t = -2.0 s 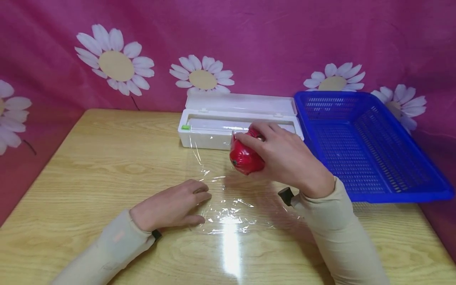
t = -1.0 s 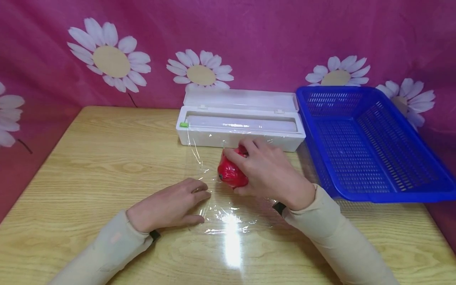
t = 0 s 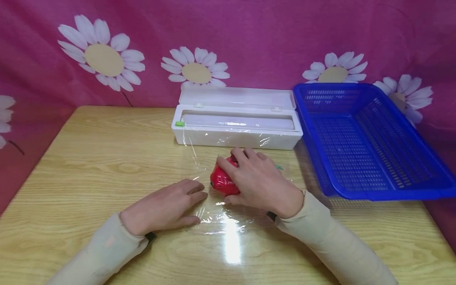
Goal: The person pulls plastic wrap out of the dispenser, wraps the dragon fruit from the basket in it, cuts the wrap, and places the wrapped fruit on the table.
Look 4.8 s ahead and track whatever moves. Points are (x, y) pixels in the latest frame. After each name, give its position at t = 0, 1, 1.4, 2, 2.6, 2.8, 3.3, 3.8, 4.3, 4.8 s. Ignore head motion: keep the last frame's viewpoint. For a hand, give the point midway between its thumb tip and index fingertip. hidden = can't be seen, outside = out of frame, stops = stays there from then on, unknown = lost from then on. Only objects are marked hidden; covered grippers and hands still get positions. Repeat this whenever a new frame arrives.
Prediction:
left hand: (207, 204) (208, 205) (210, 205) (211, 208) (204, 235) (200, 236) (200, 233) (198, 232) (193, 228) (201, 224)
right hand: (224, 180) (224, 174) (231, 162) (252, 172) (250, 210) (254, 220) (266, 231) (270, 218) (276, 216) (282, 213)

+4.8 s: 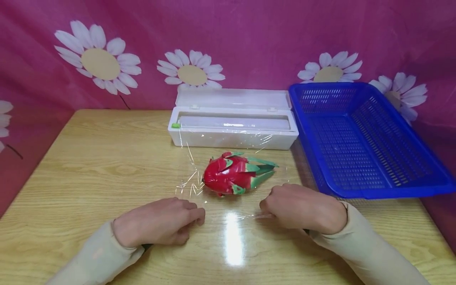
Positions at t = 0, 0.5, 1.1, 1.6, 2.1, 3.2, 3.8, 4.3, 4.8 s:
clear plastic wrap sheet: (232, 186) (232, 185) (232, 180) (232, 176) (233, 173) (235, 172) stops
left hand: (198, 225) (193, 223) (192, 217) (188, 209) (188, 199) (188, 199) (188, 195) (185, 199) (183, 198)
right hand: (277, 213) (283, 209) (281, 201) (291, 200) (289, 197) (295, 194) (295, 188) stops

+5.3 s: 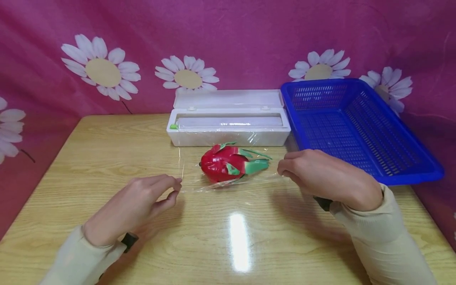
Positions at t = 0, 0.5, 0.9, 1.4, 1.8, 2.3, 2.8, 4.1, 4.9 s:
left hand: (184, 192) (186, 185) (187, 174) (190, 165) (192, 160) (197, 156) (203, 156) (214, 165) (218, 162)
right hand: (283, 175) (280, 164) (278, 156) (275, 153) (273, 150) (269, 150) (257, 150) (256, 162) (246, 173)

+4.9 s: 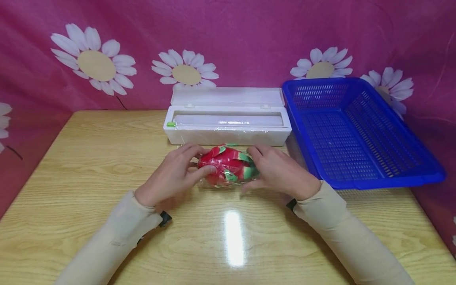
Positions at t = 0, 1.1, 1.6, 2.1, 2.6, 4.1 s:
red and green dragon fruit: (227, 165) (227, 170) (227, 173) (227, 176) (226, 178) (226, 184)
left hand: (217, 161) (218, 164) (218, 167) (218, 169) (218, 170) (216, 176)
right hand: (246, 173) (250, 171) (252, 174) (253, 176) (253, 179) (254, 185)

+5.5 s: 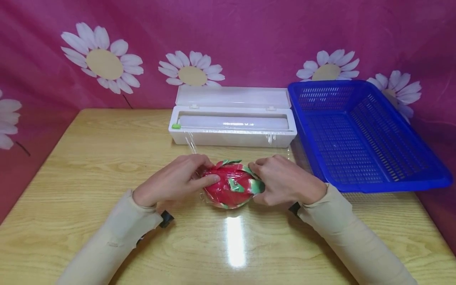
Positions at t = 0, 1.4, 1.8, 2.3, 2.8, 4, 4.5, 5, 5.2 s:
red and green dragon fruit: (231, 184) (234, 175) (233, 171) (234, 167) (234, 165) (236, 161) (234, 160) stops
clear plastic wrap sheet: (232, 166) (234, 161) (233, 159) (234, 157) (234, 155) (235, 153) stops
left hand: (220, 175) (233, 181) (230, 177) (228, 170) (225, 165) (228, 159) stops
right hand: (259, 186) (257, 176) (255, 171) (249, 170) (245, 168) (247, 162) (240, 164) (242, 159) (243, 159)

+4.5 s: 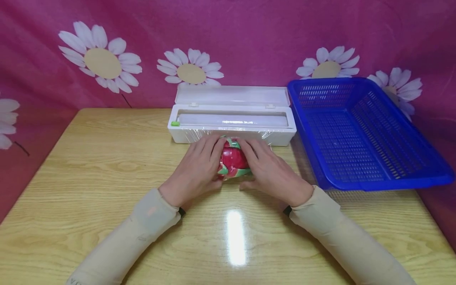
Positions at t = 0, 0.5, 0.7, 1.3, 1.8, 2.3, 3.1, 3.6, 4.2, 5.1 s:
red and green dragon fruit: (234, 158) (233, 158) (232, 159) (231, 157) (228, 157) (229, 157) (229, 157) (229, 162) (229, 168) (230, 175)
left hand: (227, 158) (229, 158) (229, 159) (228, 157) (227, 157) (227, 156) (225, 155) (226, 159) (225, 165) (226, 172)
right hand: (240, 163) (242, 157) (243, 158) (238, 161) (241, 157) (243, 158) (242, 156) (243, 161) (243, 166) (241, 174)

